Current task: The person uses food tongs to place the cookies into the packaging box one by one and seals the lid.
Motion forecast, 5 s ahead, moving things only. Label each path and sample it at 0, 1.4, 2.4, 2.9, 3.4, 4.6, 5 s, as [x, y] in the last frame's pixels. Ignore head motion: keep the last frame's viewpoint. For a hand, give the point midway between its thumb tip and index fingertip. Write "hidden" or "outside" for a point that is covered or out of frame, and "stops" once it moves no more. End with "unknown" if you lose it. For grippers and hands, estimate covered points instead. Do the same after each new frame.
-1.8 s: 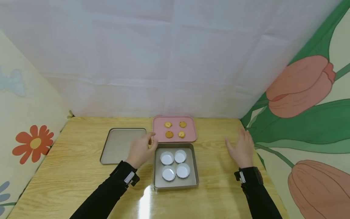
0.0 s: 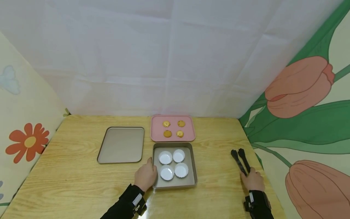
black-tipped metal food tongs: [248, 174] [199, 129] [197, 126] [198, 127] [192, 124] [191, 123] [190, 121]
round golden-brown cookie: [181, 123] [181, 123] [177, 119] [175, 118] [174, 117] hidden hidden
right hand: [244, 172] [191, 127] [188, 128] [189, 128] [183, 124] stops

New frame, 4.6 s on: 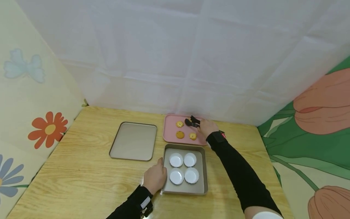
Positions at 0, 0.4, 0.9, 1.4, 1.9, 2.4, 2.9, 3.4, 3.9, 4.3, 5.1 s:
black-tipped metal food tongs: [205, 127] [205, 125] [208, 126] [206, 127] [211, 129] [218, 157] [215, 169] [215, 168] [217, 157] [215, 140] [213, 139]
round golden-brown cookie: hidden hidden hidden hidden hidden [191, 144] [190, 158] stops
right hand: [196, 128] [196, 126] [198, 129] [197, 129] [202, 130] [205, 154] [202, 165] [202, 164] [204, 152] [204, 137] [202, 139]

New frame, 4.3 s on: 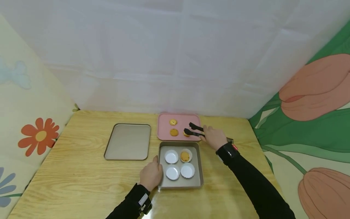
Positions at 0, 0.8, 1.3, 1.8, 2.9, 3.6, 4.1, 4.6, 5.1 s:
black-tipped metal food tongs: [208, 134] [206, 134] [207, 135] [214, 139] [215, 176] [215, 176] [200, 132] [190, 121] [189, 122]
yellow flower-shaped cookie: [187, 134] [187, 133] [188, 133] [190, 129] [187, 170] stops
right hand: [198, 133] [196, 135] [197, 136] [203, 138] [201, 174] [201, 174] [188, 131] [180, 123] [180, 124]

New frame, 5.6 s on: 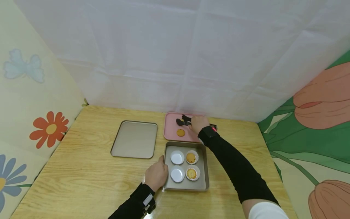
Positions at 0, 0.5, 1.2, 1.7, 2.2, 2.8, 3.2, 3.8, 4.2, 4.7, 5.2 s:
black-tipped metal food tongs: [197, 123] [197, 124] [206, 137] [204, 161] [202, 161] [203, 161] [204, 160] [202, 135] stops
yellow flower-shaped cookie: [180, 122] [181, 122] [182, 129] [178, 155] [177, 156] stops
right hand: [187, 125] [188, 126] [194, 136] [190, 159] [189, 159] [189, 159] [190, 157] [191, 134] stops

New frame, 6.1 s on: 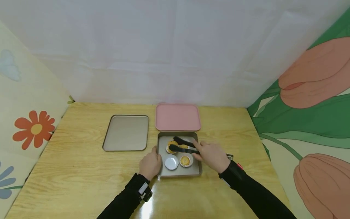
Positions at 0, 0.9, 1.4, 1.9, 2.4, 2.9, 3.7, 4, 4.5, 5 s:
black-tipped metal food tongs: [201, 151] [199, 164] [199, 163] [200, 160] [230, 139] [257, 146] [257, 156] [256, 157] stops
round golden-brown cookie: [173, 145] [172, 161] stops
right hand: [188, 149] [185, 163] [186, 162] [186, 159] [217, 131] [248, 133] [250, 149] [250, 151] stops

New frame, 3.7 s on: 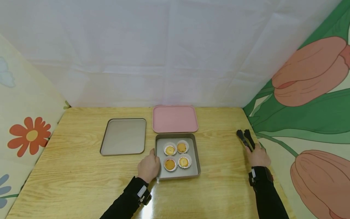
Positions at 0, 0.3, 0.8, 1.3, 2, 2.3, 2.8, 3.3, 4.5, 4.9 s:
square metal box lid: [124, 136] [124, 136] [124, 136] [124, 136] [124, 136] [124, 136] [124, 136] [124, 136] [128, 131] [149, 117]
left hand: [149, 153] [149, 153] [149, 153] [149, 153] [150, 152] [150, 152] [141, 145] [138, 142] [136, 134] [144, 122]
right hand: [248, 148] [247, 150] [246, 152] [246, 152] [244, 146] [229, 136] [199, 131] [190, 136] [186, 138] [184, 135]

